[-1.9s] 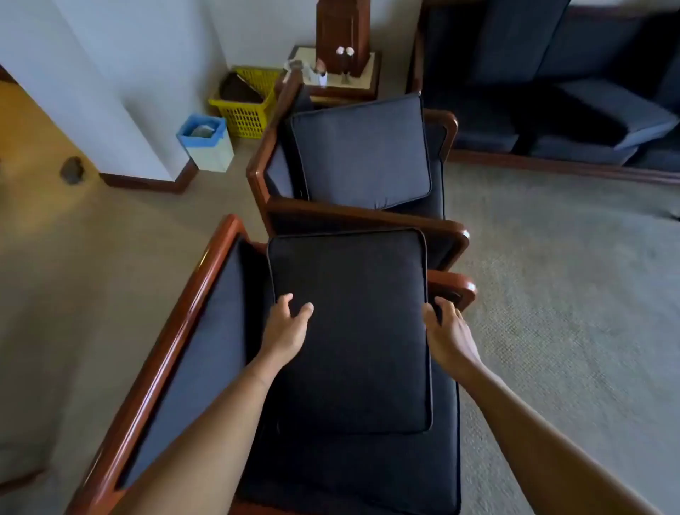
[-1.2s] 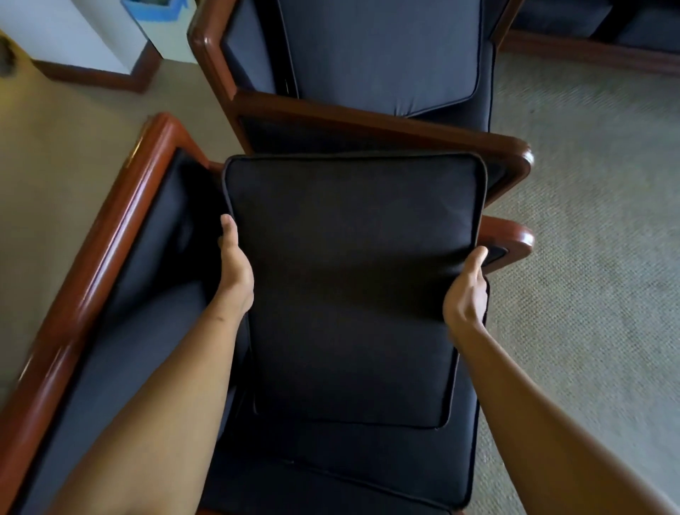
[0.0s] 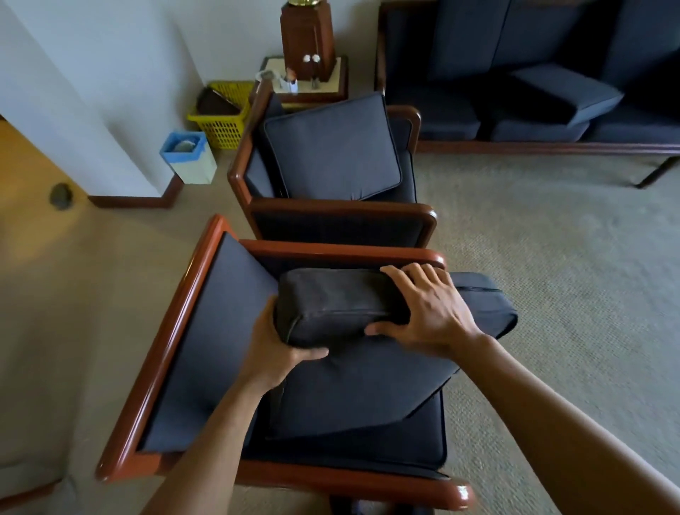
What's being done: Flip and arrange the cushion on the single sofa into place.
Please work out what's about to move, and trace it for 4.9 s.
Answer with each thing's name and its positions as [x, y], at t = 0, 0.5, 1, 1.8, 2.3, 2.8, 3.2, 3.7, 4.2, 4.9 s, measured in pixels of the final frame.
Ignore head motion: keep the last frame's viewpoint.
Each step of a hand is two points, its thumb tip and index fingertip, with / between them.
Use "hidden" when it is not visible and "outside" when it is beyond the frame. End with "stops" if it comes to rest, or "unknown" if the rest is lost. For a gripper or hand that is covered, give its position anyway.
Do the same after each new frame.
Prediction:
dark navy back cushion: [372, 350] [333, 380] [354, 378] [363, 376] [380, 352] [328, 333] [273, 336] [247, 338] [240, 346] [242, 345]
left hand: [329, 356]/[302, 303] [429, 365]/[415, 318] [349, 364]/[336, 347] [253, 375]/[247, 366] [277, 407]/[267, 400] [258, 439]/[241, 437] [200, 449]/[192, 456] [151, 428]/[143, 444] [159, 428]/[151, 441] [193, 365]/[167, 376]
right hand: [366, 328]/[384, 265] [459, 357]/[459, 329] [464, 348]/[483, 320] [486, 337]/[489, 330] [486, 268]/[480, 260] [390, 212]/[384, 204] [299, 208]/[296, 201] [242, 211]/[241, 204] [226, 230]/[226, 224] [229, 276]/[215, 266]

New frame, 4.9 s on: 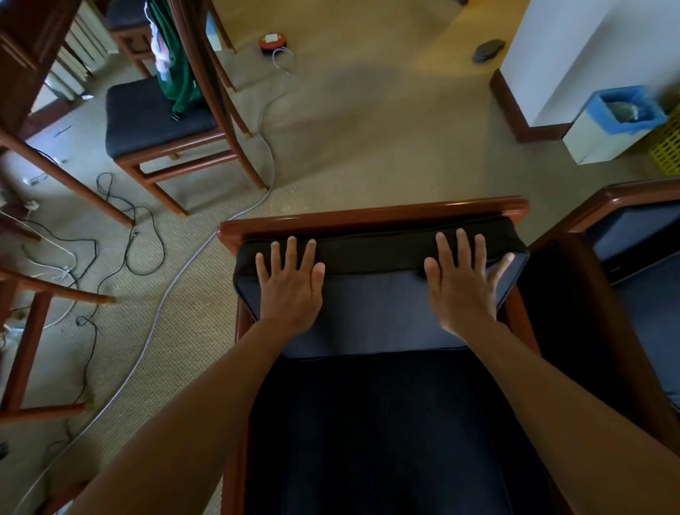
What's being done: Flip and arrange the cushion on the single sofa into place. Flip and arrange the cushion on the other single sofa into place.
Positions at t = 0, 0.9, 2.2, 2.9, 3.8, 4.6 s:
dark navy back cushion: [653, 324] [653, 324] [665, 344] outside outside outside
left hand: [317, 264]/[307, 242] outside outside outside outside outside
right hand: [434, 260]/[446, 235] outside outside outside outside outside

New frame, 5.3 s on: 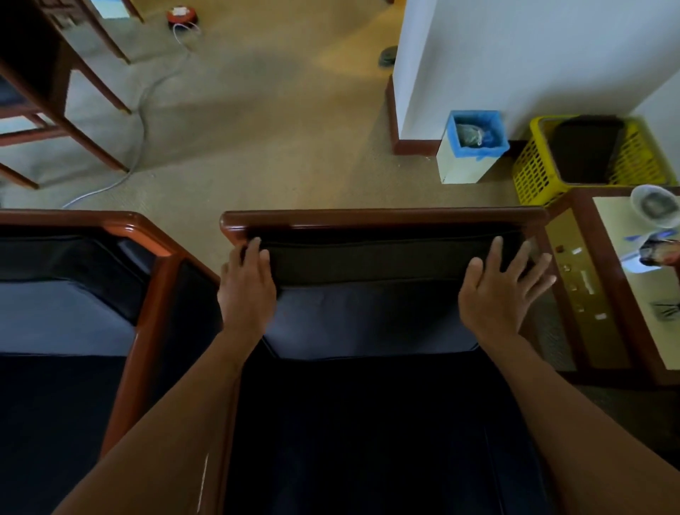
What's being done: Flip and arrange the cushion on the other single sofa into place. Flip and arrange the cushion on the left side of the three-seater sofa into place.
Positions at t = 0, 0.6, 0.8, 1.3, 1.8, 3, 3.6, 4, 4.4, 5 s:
dark navy back cushion: [377, 297] [382, 298] [390, 309] [390, 309] hidden hidden hidden hidden hidden hidden
left hand: [269, 252]/[258, 244] [341, 280]/[325, 250] [372, 290]/[357, 254] outside outside outside outside unknown
right hand: [478, 260]/[504, 242] [415, 287]/[434, 256] [438, 317]/[463, 278] outside unknown

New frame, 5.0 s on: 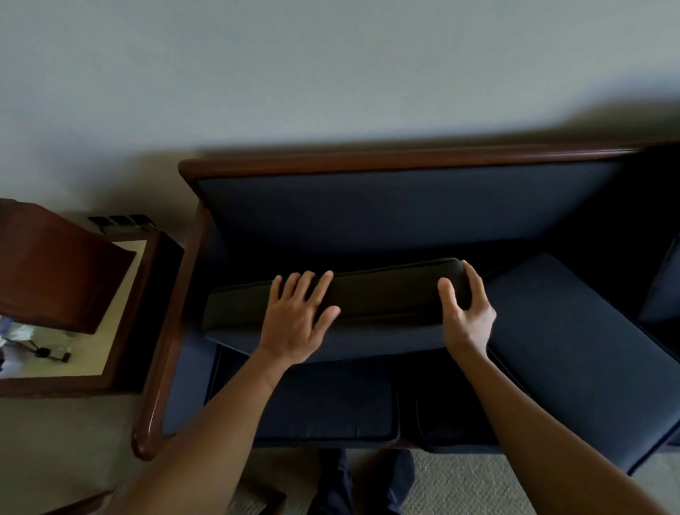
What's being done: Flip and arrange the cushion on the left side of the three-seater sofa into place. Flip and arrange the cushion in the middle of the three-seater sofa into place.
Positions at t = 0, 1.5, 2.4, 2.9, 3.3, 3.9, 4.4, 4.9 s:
dark navy back cushion: [340, 313] [306, 236] [318, 239] [289, 226] stops
dark navy back cushion: [579, 356] [579, 356] [579, 356] [579, 356] [579, 356] [522, 371] [499, 387] [500, 412]
left hand: [332, 302]/[322, 273] [178, 176]/[173, 182] [224, 187]/[217, 180] [382, 248]/[379, 234] [507, 299]/[493, 284] [491, 306]/[455, 299] [460, 358]/[445, 363] [468, 386]/[449, 392]
right hand: [445, 280]/[463, 263] [364, 168]/[381, 159] [352, 185]/[370, 171] [469, 277]/[486, 264] [613, 360]/[631, 353] [633, 412]/outside [622, 461]/[639, 486] outside

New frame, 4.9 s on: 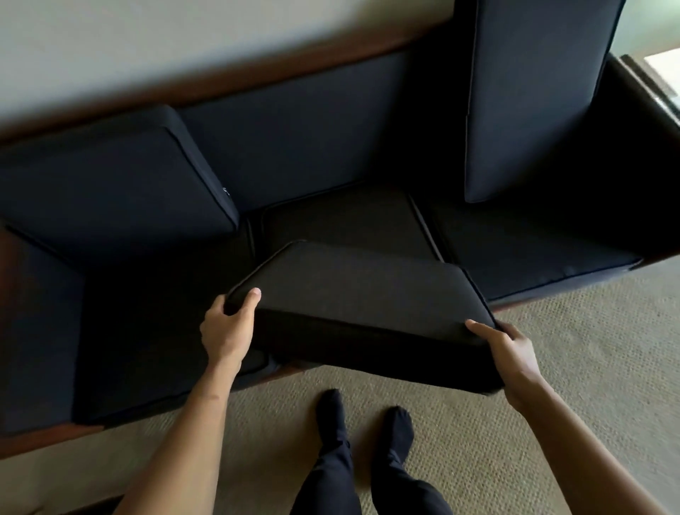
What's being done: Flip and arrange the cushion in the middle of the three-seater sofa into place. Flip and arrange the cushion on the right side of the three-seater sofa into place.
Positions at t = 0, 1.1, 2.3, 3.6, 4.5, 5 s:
dark navy back cushion: [363, 315] [353, 201] [302, 127] [302, 137] stops
dark navy back cushion: [537, 90] [537, 90] [537, 90] [537, 90] [554, 92] [621, 102]
left hand: [253, 289]/[248, 301] [244, 216]/[230, 215] [245, 138]/[213, 115] [484, 18]/[468, 4] [539, 53]/[499, 20] [631, 100]/[602, 43]
right hand: [469, 324]/[477, 324] [453, 158]/[471, 159] [345, 93]/[378, 67] outside [577, 29]/[580, 5] outside

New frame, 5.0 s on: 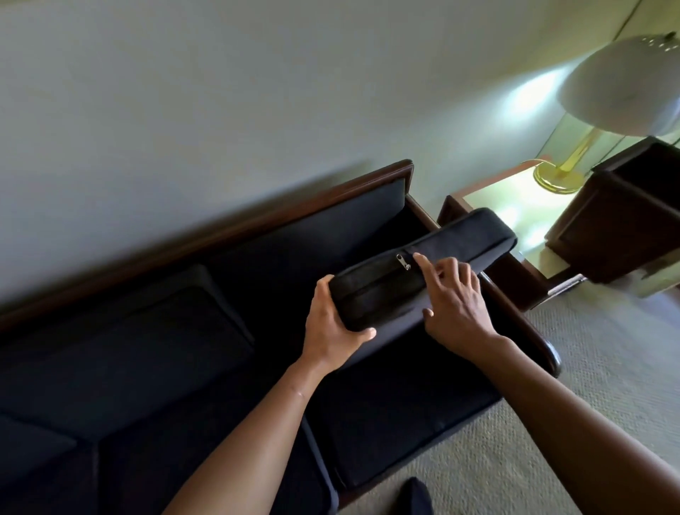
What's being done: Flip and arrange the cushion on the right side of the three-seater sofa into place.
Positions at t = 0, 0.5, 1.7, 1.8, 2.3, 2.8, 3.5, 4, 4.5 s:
dark navy back cushion: [414, 281] [399, 311] [222, 389] [218, 388] [217, 371] [301, 290] [328, 253] [335, 246] [323, 245]
left hand: [377, 335]/[342, 284] [364, 380]/[332, 310] [83, 452]/[48, 445] [77, 445]/[47, 436] [86, 408]/[69, 408] [218, 297]/[197, 292] [266, 251]/[238, 254] [277, 243]/[260, 247] [189, 290]/[192, 283]
right hand: [433, 314]/[424, 254] [467, 320]/[452, 262] [212, 371]/[224, 335] [243, 345]/[254, 317] [279, 297]/[315, 287] [370, 232]/[403, 224] [373, 212]/[390, 194] [350, 229]/[364, 205] [253, 269]/[262, 248]

